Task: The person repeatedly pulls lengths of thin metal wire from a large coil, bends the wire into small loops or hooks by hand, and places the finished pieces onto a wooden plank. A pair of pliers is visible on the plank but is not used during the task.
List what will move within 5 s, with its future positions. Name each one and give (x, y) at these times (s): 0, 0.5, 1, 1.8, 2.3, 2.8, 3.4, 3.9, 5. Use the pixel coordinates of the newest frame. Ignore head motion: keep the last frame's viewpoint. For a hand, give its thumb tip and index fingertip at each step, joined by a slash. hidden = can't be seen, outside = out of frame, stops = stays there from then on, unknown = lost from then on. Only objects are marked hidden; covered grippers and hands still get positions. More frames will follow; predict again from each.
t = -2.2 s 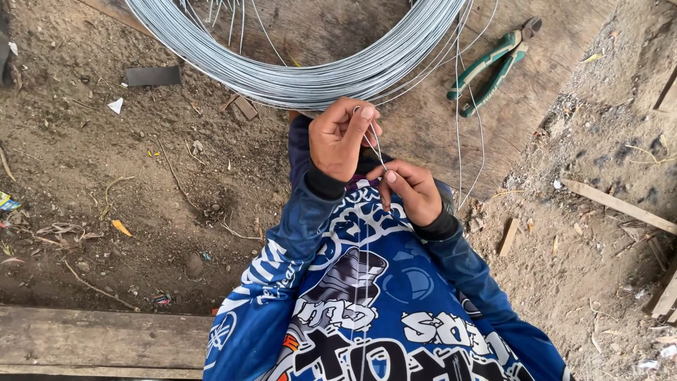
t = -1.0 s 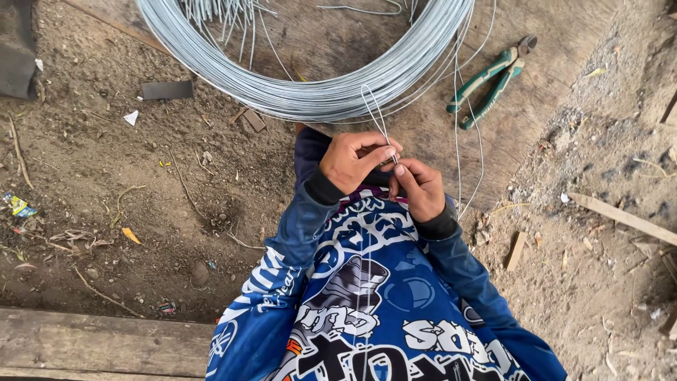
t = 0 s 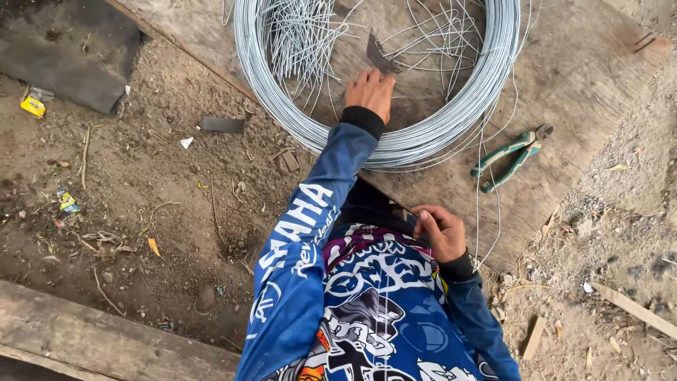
thin bent wire loop: hidden (421, 139) (420, 188) (400, 192) (398, 194) (403, 188) (390, 190) (390, 200) (393, 194)
left hand: (380, 103)/(390, 77) (399, 174)/(403, 168) (421, 173)/(430, 175) (401, 160)/(404, 186) (398, 160)/(400, 187) (400, 152)/(411, 182) (380, 146)/(393, 183) (390, 145)/(394, 185) (391, 143)/(401, 180)
right hand: (421, 213)/(412, 212) (437, 202)/(429, 186) (419, 211)/(413, 207) (399, 214)/(401, 199) (402, 213)/(400, 205) (404, 210)/(398, 203) (391, 221)/(380, 218) (390, 222)/(380, 218) (406, 219)/(386, 217)

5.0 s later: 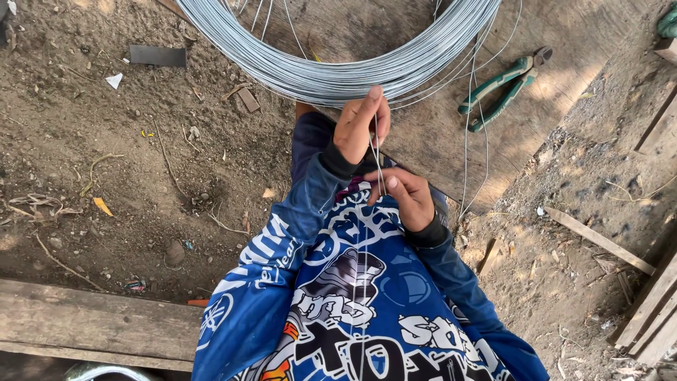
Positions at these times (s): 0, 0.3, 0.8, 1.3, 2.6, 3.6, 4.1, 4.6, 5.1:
thin bent wire loop: (377, 150) (396, 137) (421, 117) outside hidden hidden hidden hidden hidden
left hand: (375, 87)/(385, 133) (397, 107)/(410, 128) (415, 143)/(419, 135) outside outside outside outside outside outside
right hand: (391, 178)/(368, 176) (387, 178)/(375, 178) (411, 156)/(403, 155) (407, 160)/(397, 158) (402, 165)/(391, 164) stops

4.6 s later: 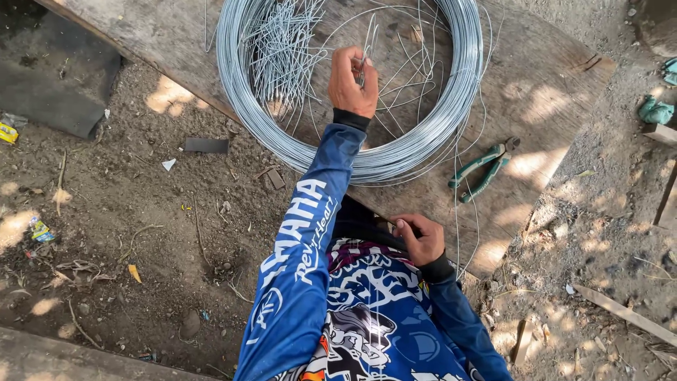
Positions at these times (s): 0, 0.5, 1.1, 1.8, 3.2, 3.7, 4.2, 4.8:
thin U-shaped wire piece: (366, 51) (367, 54) (366, 145) (399, 197) (397, 220) stops
thin U-shaped wire piece: (370, 51) (371, 58) (374, 146) (403, 194) (400, 221) stops
left hand: (366, 63)/(362, 59) (371, 72)/(374, 61) (369, 138)/(380, 138) (403, 206)/(405, 202) (402, 185)/(396, 203) (399, 186)/(397, 203) (398, 180)/(395, 200) (396, 178)/(393, 198)
right hand: (399, 220)/(392, 220) (399, 219)/(392, 219) (402, 220)/(392, 212) (396, 215)/(396, 219) (416, 224)/(377, 240) (411, 221)/(387, 242) (404, 229)/(382, 250) (403, 229)/(384, 248)

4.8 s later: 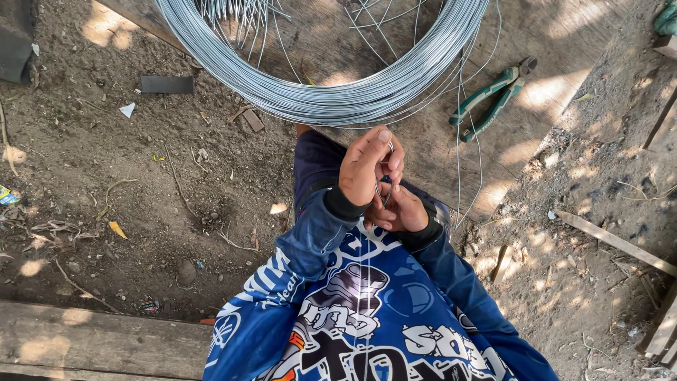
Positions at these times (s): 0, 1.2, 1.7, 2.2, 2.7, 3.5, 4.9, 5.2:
thin U-shaped wire piece: (385, 178) (383, 178) (384, 179) (382, 175) (379, 162) (393, 153) (383, 166) (384, 169)
thin U-shaped wire piece: (387, 178) (385, 178) (386, 179) (384, 175) (383, 164) (397, 153) (386, 166) (387, 168)
left hand: (388, 131)/(385, 156) (392, 132)/(389, 155) (398, 136)/(393, 158) (391, 132)/(387, 153) (371, 119)/(375, 144) (393, 135)/(400, 135) (375, 121)/(401, 151) (372, 122)/(390, 154)
right hand: (396, 185)/(375, 207) (394, 184)/(391, 203) (389, 187)/(387, 210) (384, 179)/(377, 202) (386, 183)/(395, 168) (397, 174)/(386, 179) (402, 179)/(389, 188) (401, 176)/(385, 188)

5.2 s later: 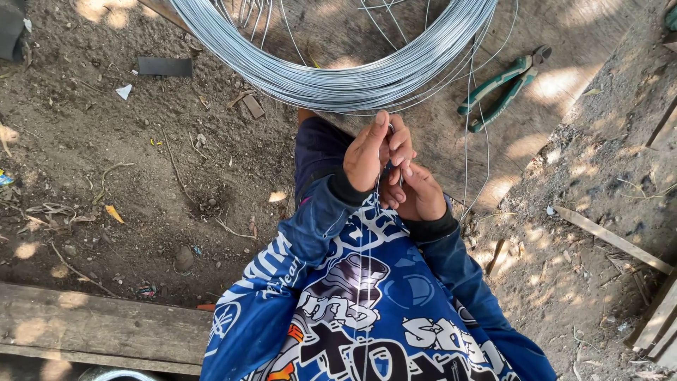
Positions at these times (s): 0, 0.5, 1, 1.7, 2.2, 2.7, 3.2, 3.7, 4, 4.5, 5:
thin U-shaped wire piece: (389, 161) (392, 162) (392, 163) (395, 165) (397, 167) (397, 146) (400, 127) (381, 124) (324, 50) (380, 15) (380, 15)
thin U-shaped wire piece: (392, 161) (395, 163) (395, 164) (397, 166) (399, 168) (402, 149) (408, 129) (407, 124) stops
left hand: (379, 113)/(397, 146) (383, 113)/(394, 151) (388, 114)/(394, 153) (393, 116)/(395, 155) (412, 119)/(401, 159) (382, 95)/(402, 131) (393, 119)/(398, 118) (376, 103)/(387, 104) (315, 13)/(333, 6) (360, 20)/(352, 0) (228, 88)/(233, 86)
right hand: (406, 168)/(389, 180) (405, 169)/(391, 189) (404, 171)/(391, 192) (402, 174)/(390, 196) (399, 179)/(392, 203) (408, 173)/(393, 178) (418, 163)/(399, 164) (421, 159)/(400, 157) (422, 155)/(403, 156) (422, 153)/(404, 154) (420, 149)/(406, 148)

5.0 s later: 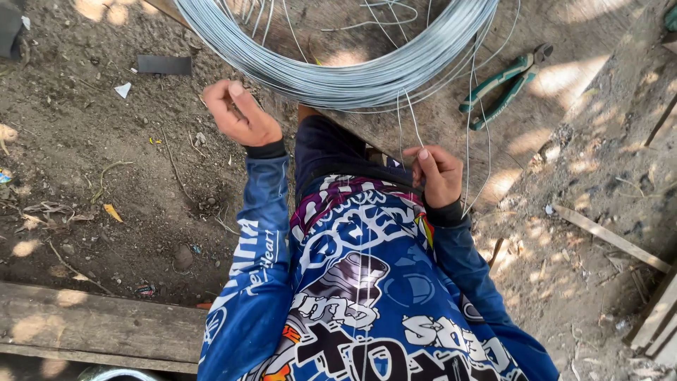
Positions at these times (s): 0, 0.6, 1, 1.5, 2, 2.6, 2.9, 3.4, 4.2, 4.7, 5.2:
thin U-shaped wire piece: (408, 121) (405, 120) (408, 119) (404, 121) (404, 119) (403, 118) (404, 119) (403, 122) (381, 153) (401, 155) (394, 170)
left hand: (230, 86)/(235, 85) (275, 112)/(274, 110) (281, 120)/(280, 112) (307, 113)/(288, 93) (312, 110)/(307, 104) (326, 113)/(320, 109) (328, 117)/(322, 114) (339, 119)/(331, 117) (371, 138)/(392, 126) (408, 148)/(422, 139) (406, 141)/(397, 164)
right hand: (422, 150)/(408, 149) (421, 149)/(406, 149) (422, 148)/(408, 149) (420, 148)/(405, 150) (421, 147)/(406, 147) (419, 146)/(405, 146) (420, 148)/(407, 149) (419, 150)/(406, 151) (383, 179)/(375, 178) (396, 181)/(398, 153) (383, 188)/(389, 185)

